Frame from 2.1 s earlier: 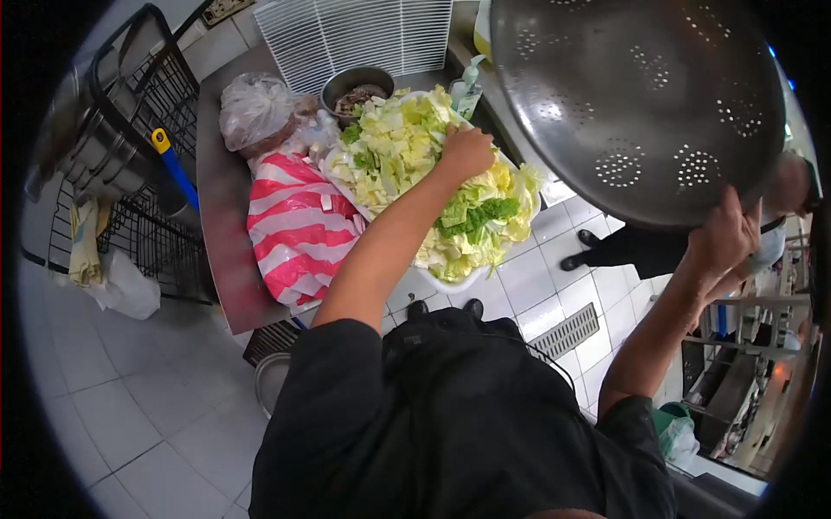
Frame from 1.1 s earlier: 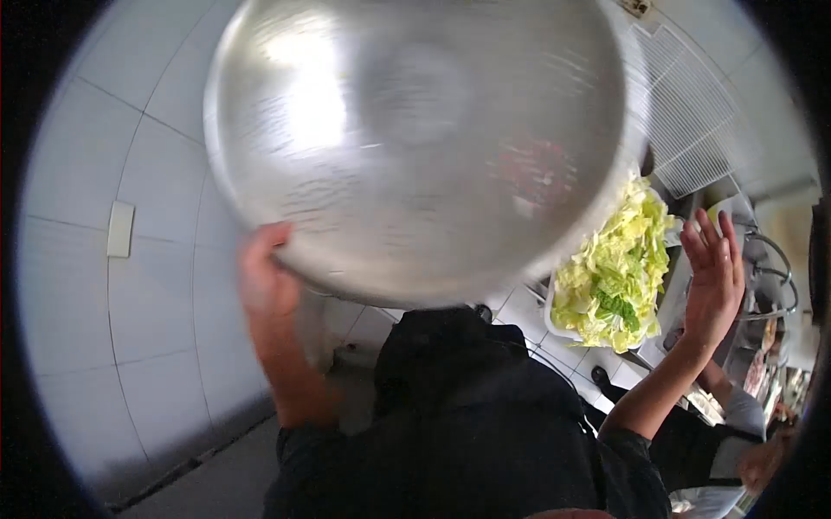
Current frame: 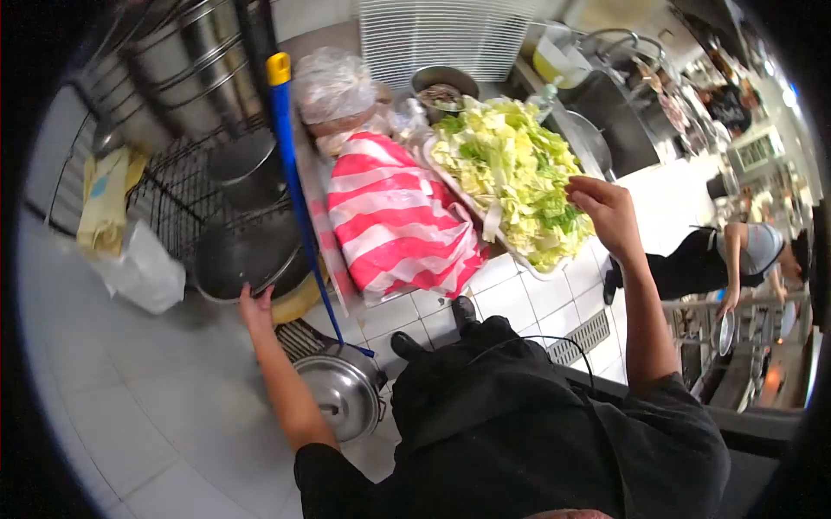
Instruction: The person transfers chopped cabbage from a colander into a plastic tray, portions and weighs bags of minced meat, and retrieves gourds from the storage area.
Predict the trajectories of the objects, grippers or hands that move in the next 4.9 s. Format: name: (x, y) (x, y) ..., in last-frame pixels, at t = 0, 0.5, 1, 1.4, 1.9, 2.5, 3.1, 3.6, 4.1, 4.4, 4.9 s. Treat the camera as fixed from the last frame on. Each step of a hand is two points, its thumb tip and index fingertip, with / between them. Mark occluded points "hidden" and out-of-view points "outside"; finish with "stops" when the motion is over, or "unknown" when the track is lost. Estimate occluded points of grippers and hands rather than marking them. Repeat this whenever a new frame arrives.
large steel colander: (249, 257) (237, 238) stops
white plastic tray of chopped cabbage: (512, 179) (512, 179) (498, 191) (493, 183) (503, 184) (485, 196) (503, 191) (510, 194) stops
left hand: (244, 279)/(250, 278) (380, 300)/(350, 282) (590, 243)/(596, 232) (577, 234)/(575, 229) (584, 242)/(585, 234) (581, 236)/(569, 239) (575, 241)/(564, 247) (576, 249)/(568, 252) (583, 265)/(567, 274) (576, 286)/(567, 294) (461, 178)/(446, 181)
right hand: (578, 191)/(571, 177) (627, 186)/(630, 182) (602, 199)/(598, 172) (586, 204)/(578, 194) (592, 212)/(584, 201) (542, 163)/(536, 159) (588, 129)/(581, 124) (448, 71)/(436, 70) (434, 104)/(427, 109) (436, 104)/(428, 106) (411, 142)/(401, 145)

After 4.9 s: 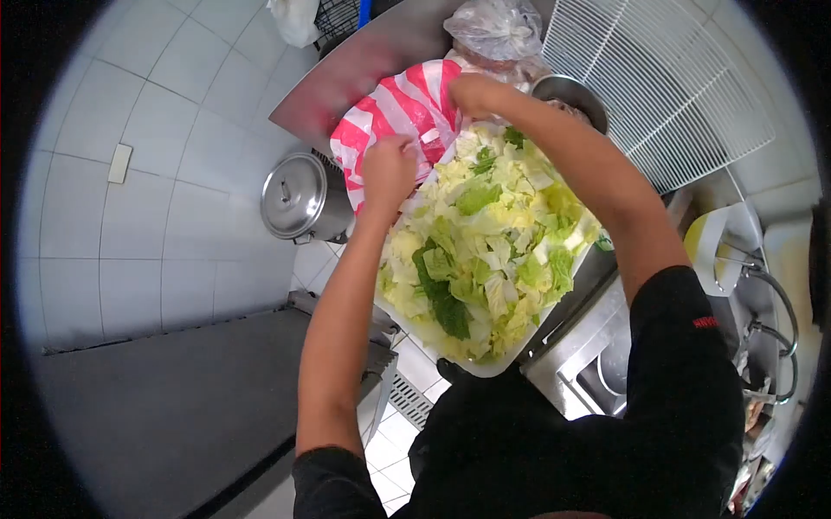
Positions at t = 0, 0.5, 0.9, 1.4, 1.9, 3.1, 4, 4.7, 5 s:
long white cabbage stem strip: hidden (464, 120) (489, 164) stops
small yellow cabbage leaf scrap: (613, 183) (613, 183) (613, 183) (613, 183) (613, 183) (613, 183) (616, 162) hidden hidden
left hand: (414, 144)/(408, 136) (433, 135)/(430, 129) (442, 145)/(449, 140) (480, 93)/(483, 92) (489, 94)/(499, 92) (535, 150)/(533, 132) (529, 140)/(532, 132) (530, 147)/(535, 140) (534, 144)/(538, 138)
right hand: (464, 105)/(458, 100) (486, 103)/(472, 98) (514, 115)/(523, 116) (519, 121)/(525, 121) (517, 125)/(523, 122) (714, 173)/(715, 169) (616, 172)/(613, 161) (576, 103)/(578, 98) (568, 110)/(570, 107)

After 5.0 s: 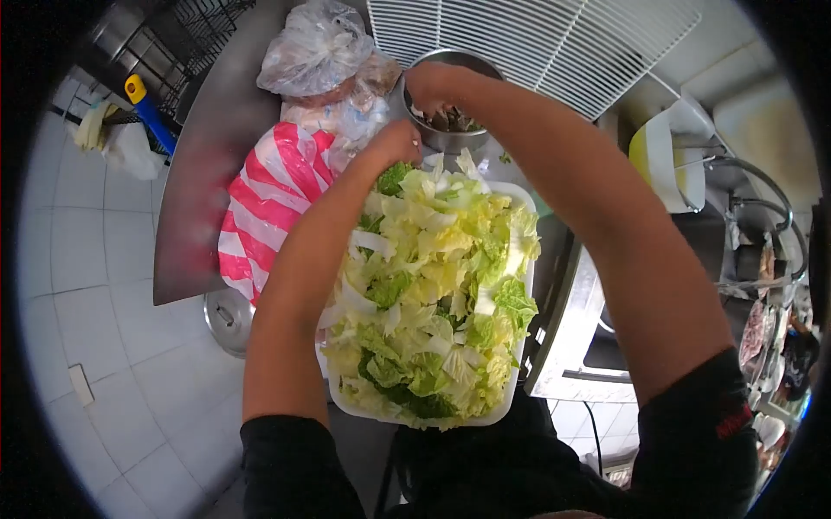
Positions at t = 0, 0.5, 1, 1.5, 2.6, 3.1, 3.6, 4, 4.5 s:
small white cabbage chunk: (417, 112) (417, 112) hidden hidden hidden (446, 223) hidden hidden hidden
left hand: (417, 159)/(418, 149) (421, 163)/(420, 154) (430, 155)/(422, 152) (435, 268)/(436, 248) (436, 170)/(432, 149) (427, 170)/(442, 154) (380, 163)/(377, 153) (304, 328)/(294, 299) (327, 391)/(347, 383)
right hand: (434, 105)/(435, 98) (428, 99)/(427, 96) (424, 105)/(422, 100) (418, 103)/(423, 95) (420, 89)/(427, 83) (470, 220)/(465, 198) (545, 253)/(545, 239) (547, 208)/(548, 188) (469, 103)/(467, 94)

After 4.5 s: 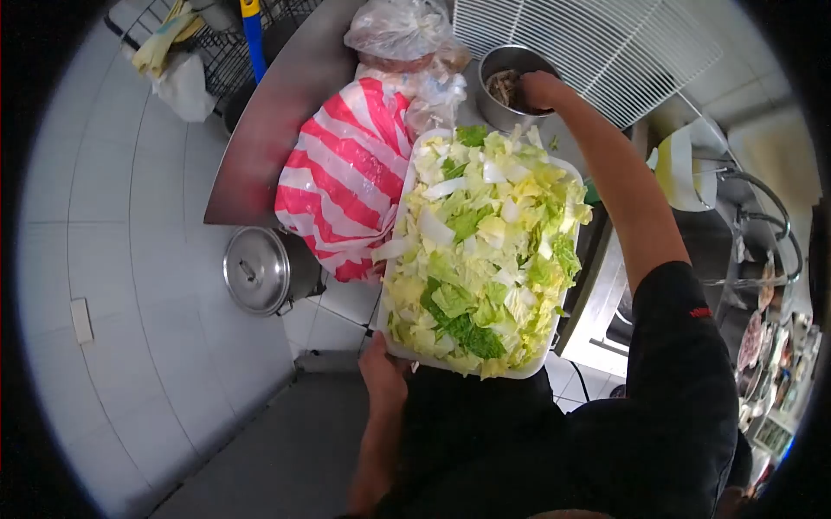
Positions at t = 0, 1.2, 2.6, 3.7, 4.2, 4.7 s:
white plastic tray of chopped cabbage: (483, 252) (465, 263) (478, 262) (460, 256) (463, 254) (460, 261)
left hand: (374, 329)/(394, 325) (362, 268)/(361, 243) (482, 159)/(480, 158) (349, 303)/(354, 287) (383, 291)/(384, 268) (385, 296)/(382, 266)
right hand: (529, 95)/(528, 88) (433, 132)/(423, 121) (531, 149)/(511, 139) (549, 177)/(554, 150) (413, 274)/(415, 269) (417, 275)/(408, 264)

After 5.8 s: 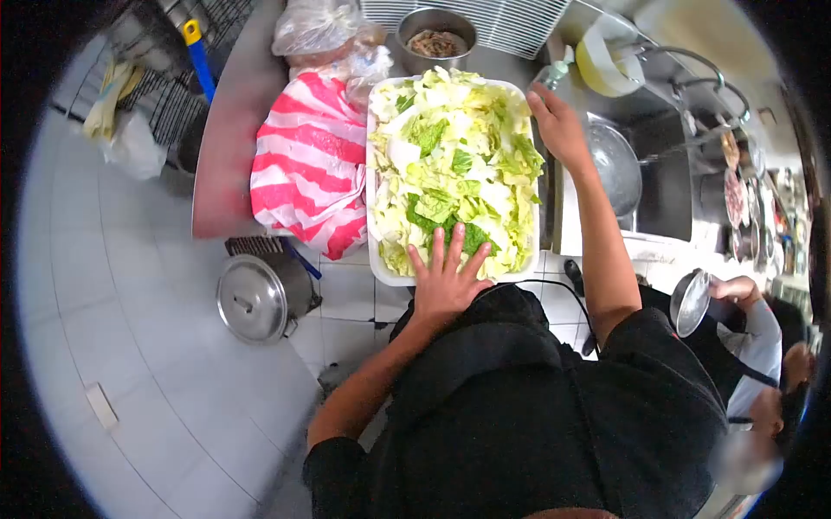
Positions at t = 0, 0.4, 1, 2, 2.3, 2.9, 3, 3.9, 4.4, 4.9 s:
left hand: (491, 281)/(487, 242) (517, 270)/(520, 243) (643, 266)/(645, 262) (733, 275)/(732, 273) (744, 288)/(743, 286) (747, 285)/(747, 282) (757, 278)/(759, 275) (777, 269)/(778, 266) (780, 288)/(778, 287) (786, 317)/(786, 317)
right hand: (529, 90)/(534, 81) (629, 198)/(630, 189) (684, 284)/(684, 279) (759, 288)/(760, 282) (764, 287)/(764, 282) (771, 277)/(771, 274) (770, 277)/(769, 275) (754, 316)/(753, 316) (749, 331)/(749, 331) (754, 345)/(753, 345)

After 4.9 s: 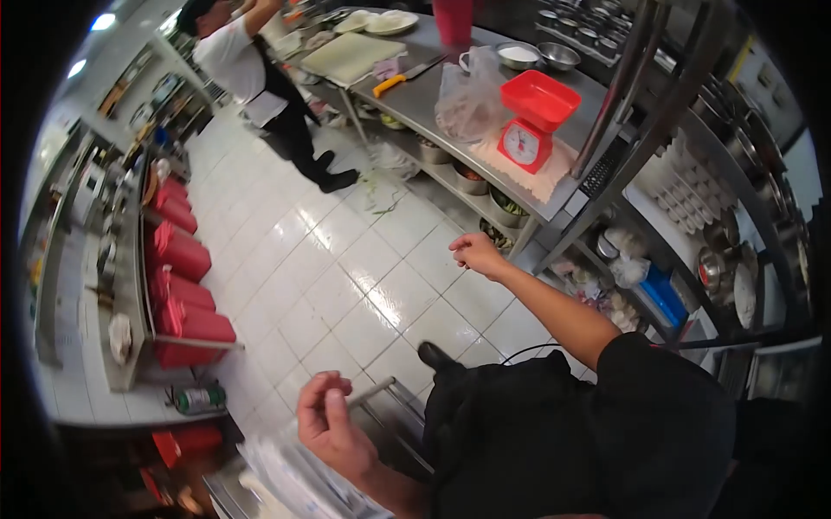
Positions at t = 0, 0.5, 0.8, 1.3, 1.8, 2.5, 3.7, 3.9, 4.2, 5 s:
minced meat scraps: hidden (454, 85) (454, 85) (454, 85) (465, 92) (442, 104) hidden hidden hidden hidden
left hand: (332, 388)/(324, 375) (339, 94)/(336, 88) (386, 67)/(384, 58) (438, 81)/(445, 70) (463, 84)/(473, 81) (444, 100)/(449, 100) (395, 132)/(399, 130) (389, 137)/(394, 134) (365, 161)/(368, 162) (329, 140)/(336, 140)
right hand: (458, 252)/(453, 246) (477, 219)/(476, 215) (404, 147)/(407, 145) (413, 96)/(420, 93) (401, 125)/(405, 128) (420, 133)/(420, 135) (412, 134)/(408, 130) (409, 140)/(404, 138) (407, 179)/(405, 177) (403, 157)/(409, 155)

